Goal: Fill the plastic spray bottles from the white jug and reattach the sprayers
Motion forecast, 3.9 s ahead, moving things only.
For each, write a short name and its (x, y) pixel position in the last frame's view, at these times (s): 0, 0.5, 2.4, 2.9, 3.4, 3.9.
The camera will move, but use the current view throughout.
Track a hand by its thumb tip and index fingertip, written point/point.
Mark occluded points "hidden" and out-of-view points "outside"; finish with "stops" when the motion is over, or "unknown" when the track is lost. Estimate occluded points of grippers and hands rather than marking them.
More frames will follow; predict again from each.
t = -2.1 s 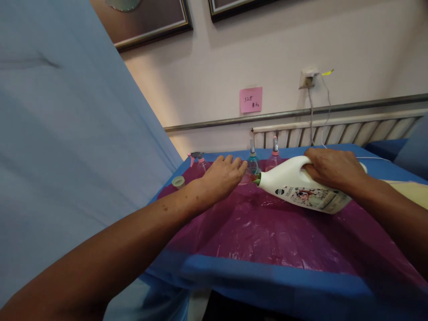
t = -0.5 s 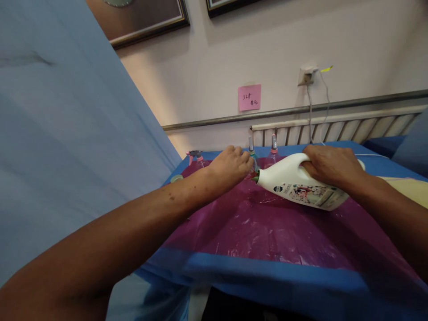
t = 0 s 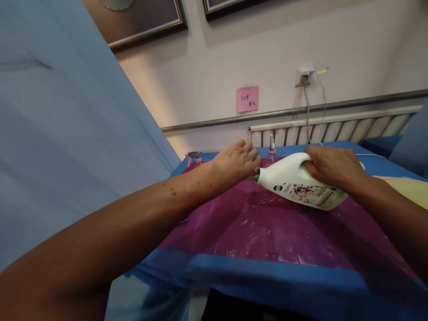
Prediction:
white detergent jug: (304, 182) (313, 178) (291, 163) stops
pink and grey sprayer head: hidden (179, 220) (179, 220) (173, 223) (192, 159) (240, 144)
left hand: (254, 167)/(253, 165) (257, 155)/(261, 155) (258, 198)/(245, 178) (254, 200)/(243, 176) (249, 195)/(241, 177) (252, 196)/(243, 176)
right hand: (306, 160)/(310, 161) (317, 157)/(320, 157) unknown

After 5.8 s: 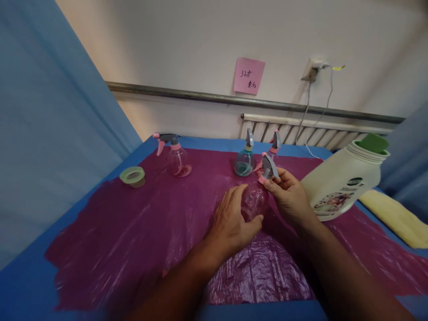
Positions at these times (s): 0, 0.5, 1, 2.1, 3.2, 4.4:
clear pink plastic bottle: (253, 202) (253, 202) (267, 218) (260, 210) (258, 208) (255, 206)
pink and grey sprayer head: (267, 167) (263, 166) (271, 166) (275, 174) (268, 169) (264, 178)
left hand: (257, 216)/(249, 186) (258, 217)/(247, 187) (271, 230)/(265, 196) (261, 225)/(262, 182) (259, 221)/(256, 178) (254, 216)/(249, 186)
right hand: (262, 180)/(265, 171) (265, 181)/(261, 172) (280, 183)/(269, 179) (265, 193)/(266, 165) (271, 185)/(268, 161) (254, 194)/(255, 182)

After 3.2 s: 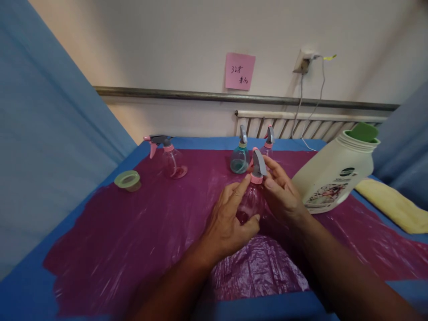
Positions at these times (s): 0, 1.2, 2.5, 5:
clear pink plastic bottle: (250, 205) (247, 204) (207, 167) (206, 168)
pink and grey sprayer head: (258, 166) (260, 174) (200, 142) (199, 141)
teal plastic bottle: (239, 160) (239, 160) (239, 160) (248, 206)
green and grey sprayer head: (243, 136) (243, 136) (243, 136) (253, 177)
left hand: (255, 218)/(249, 175) (250, 213)/(243, 184) (207, 171)/(189, 150) (260, 218)/(248, 190)
right hand: (263, 182)/(260, 157) (247, 192)/(248, 179) (230, 213)/(234, 216) (254, 194)/(266, 161)

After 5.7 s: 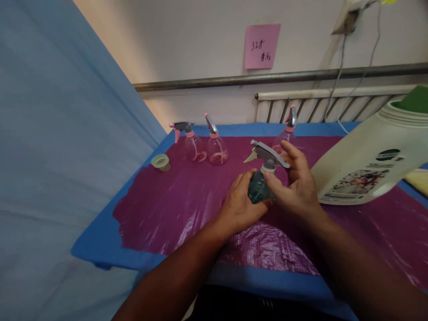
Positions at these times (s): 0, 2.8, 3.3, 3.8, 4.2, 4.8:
white detergent jug: (366, 160) (366, 160) (366, 160) (390, 164) (425, 164) (401, 175)
teal plastic bottle: (259, 186) (253, 179) (257, 178) (260, 180) (251, 182) (244, 186)
green and grey sprayer head: (267, 156) (163, 210) stops
left hand: (270, 200)/(260, 173) (259, 191)/(251, 163) (262, 192)/(251, 165) (268, 191)/(255, 165) (258, 193)/(242, 164) (251, 201)/(240, 166)
right hand: (264, 175)/(281, 142) (399, 134)/(426, 106) (390, 147)/(401, 139) (385, 157)/(386, 155) (423, 157)/(417, 150) (393, 148)/(375, 139)

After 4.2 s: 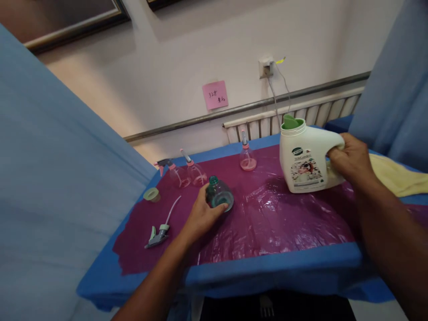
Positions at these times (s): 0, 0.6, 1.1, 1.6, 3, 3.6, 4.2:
white detergent jug: (306, 159) (297, 165) (290, 168) (286, 167) stops
teal plastic bottle: (219, 195) (212, 199) (215, 191) (217, 186) stops
left hand: (227, 203)/(214, 183) (219, 210)/(209, 185) (219, 206)/(210, 178) (218, 199)/(216, 175) (212, 196)/(220, 172) stops
right hand: (328, 150)/(326, 145) (305, 149)/(297, 144) (289, 151)/(288, 146) (287, 151)/(283, 147) (280, 152)/(278, 148) (278, 153)/(276, 150) (277, 153)/(276, 151)

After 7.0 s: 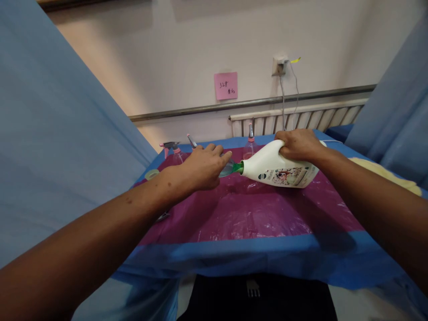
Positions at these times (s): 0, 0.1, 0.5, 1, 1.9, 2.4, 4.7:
white detergent jug: (282, 165) (282, 165) (282, 165) (282, 165) (282, 165) (286, 163) (305, 171)
teal plastic bottle: (224, 169) (224, 169) (225, 168) (225, 168) (232, 164) (240, 159) hidden
left hand: (214, 175)/(228, 158) (214, 174)/(228, 158) (214, 174)/(228, 159) (214, 173)/(230, 159) (220, 167)/(235, 155) (227, 157)/(246, 154) unknown

